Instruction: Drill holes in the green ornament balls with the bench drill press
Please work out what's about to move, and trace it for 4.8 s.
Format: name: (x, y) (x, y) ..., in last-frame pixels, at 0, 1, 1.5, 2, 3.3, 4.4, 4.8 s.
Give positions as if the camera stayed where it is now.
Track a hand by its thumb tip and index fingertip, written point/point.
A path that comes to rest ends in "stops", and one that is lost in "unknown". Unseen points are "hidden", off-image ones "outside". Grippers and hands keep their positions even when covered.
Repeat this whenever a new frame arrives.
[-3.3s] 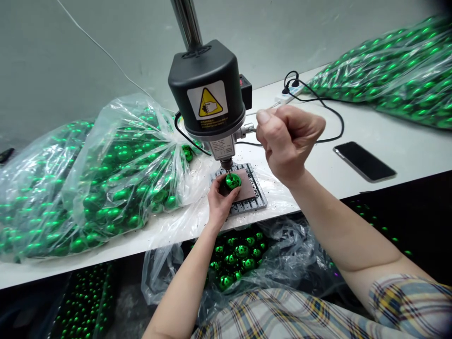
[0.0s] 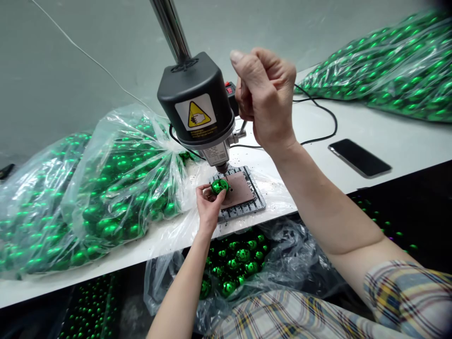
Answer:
drill press feed lever: (244, 123) (240, 137) (239, 140) (244, 143) (236, 120) (241, 123) (241, 123)
green ornament ball: (220, 187) (230, 186) (230, 186) (230, 186) hidden hidden hidden
green ornament ball: hidden hidden hidden hidden (189, 165) (225, 187) (227, 185)
left hand: (225, 190)/(211, 187) (238, 192)/(225, 181) (238, 193)/(227, 181) (238, 193)/(227, 181) (184, 154)/(187, 159) (232, 191)/(221, 181) (233, 187)/(222, 179)
right hand: (226, 30)/(256, 96) (240, 89)/(259, 133) (247, 118)/(272, 151) (255, 150)/(276, 169) (222, 52)/(246, 94) (216, 40)/(253, 91) (212, 39)/(256, 90)

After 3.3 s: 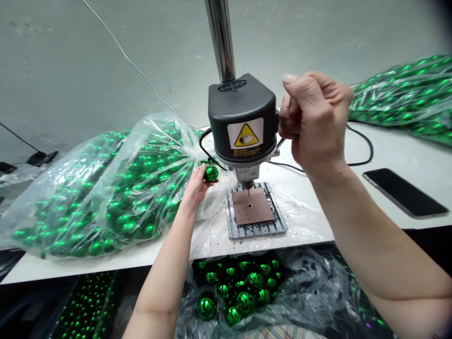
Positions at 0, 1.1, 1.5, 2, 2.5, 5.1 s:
drill press feed lever: (282, 140) (290, 145) (291, 145) (291, 145) (288, 159) (281, 143)
green ornament ball: (210, 173) (245, 201) (247, 199) (251, 201) (251, 200) hidden
left hand: (208, 162)/(210, 166) (253, 206)/(241, 193) (254, 202)/(243, 192) (257, 208)/(246, 193) (258, 207)/(246, 193) unknown
right hand: (281, 76)/(298, 117) (291, 68)/(307, 114) (288, 67)/(311, 114) (291, 61)/(311, 112) (299, 135)/(315, 168) (283, 88)/(297, 125)

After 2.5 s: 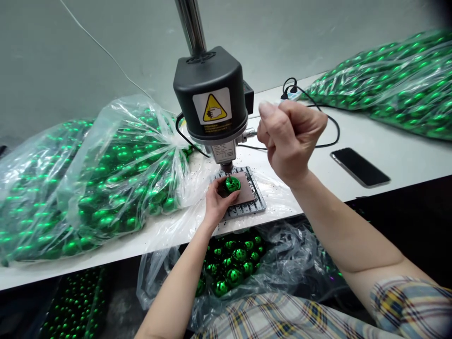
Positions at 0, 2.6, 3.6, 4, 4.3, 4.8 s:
drill press feed lever: (255, 134) (249, 119) (254, 121) stops
right hand: (259, 105)/(280, 143) (248, 59)/(262, 99) (247, 40)/(271, 96) (248, 46)/(272, 95) (248, 45)/(274, 94) (246, 30)/(274, 93)

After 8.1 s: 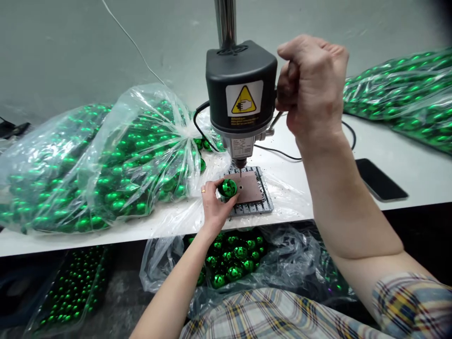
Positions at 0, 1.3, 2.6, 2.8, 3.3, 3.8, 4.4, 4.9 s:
green ornament ball: hidden (205, 162) (214, 184) (216, 184) (224, 181) (237, 182) stops
left hand: (235, 194)/(224, 182) (209, 167)/(206, 157) (209, 177)/(215, 177) (208, 179)/(215, 175) (228, 182)/(219, 178) (243, 188)/(233, 177) stops
right hand: (280, 58)/(297, 77) (280, 55)/(293, 81) (282, 41)/(296, 79) (280, 39)/(296, 78) (283, 36)/(299, 76) (281, 31)/(303, 76) (288, 19)/(302, 88) (285, 44)/(307, 85)

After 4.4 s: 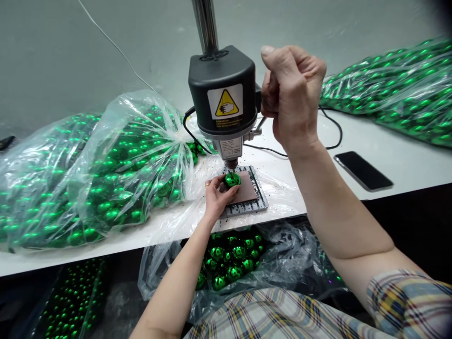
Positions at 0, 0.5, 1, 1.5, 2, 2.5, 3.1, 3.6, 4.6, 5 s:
drill press feed lever: (262, 121) (261, 122) (261, 122) (261, 133) (263, 137) (261, 131) (258, 120) (259, 116) (264, 120) (263, 120)
green ornament ball: hidden hidden hidden hidden hidden hidden hidden (195, 155) (226, 181) (236, 184)
left hand: (238, 186)/(227, 177) (236, 186)/(227, 176) (242, 191)/(232, 178) (240, 191)/(232, 177) (240, 191)/(232, 177) (240, 190)/(232, 177) (203, 169)/(208, 167) (201, 152)/(193, 150) (233, 182)/(223, 174) (242, 189)/(232, 177)
right hand: (259, 27)/(280, 90) (260, 50)/(284, 87) (262, 50)/(282, 95) (271, 115)/(286, 150) (270, 141)/(289, 165) (270, 108)/(283, 144) (256, 58)/(274, 98) (261, 37)/(276, 98) (266, 35)/(281, 96) (274, 26)/(282, 92)

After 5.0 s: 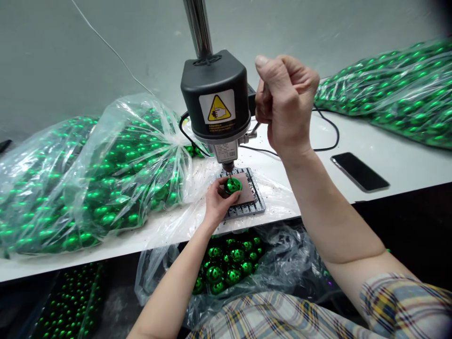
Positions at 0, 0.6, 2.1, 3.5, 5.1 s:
drill press feed lever: (256, 125) (259, 126) (259, 118) (257, 141) (252, 118)
left hand: (240, 191)/(230, 179) (233, 187)/(224, 177) (230, 182)/(224, 175) (239, 192)/(231, 177) unknown
right hand: (263, 35)/(275, 97) (249, 45)/(277, 99) (251, 47)/(265, 70) (267, 144)/(284, 167) (249, 59)/(265, 98)

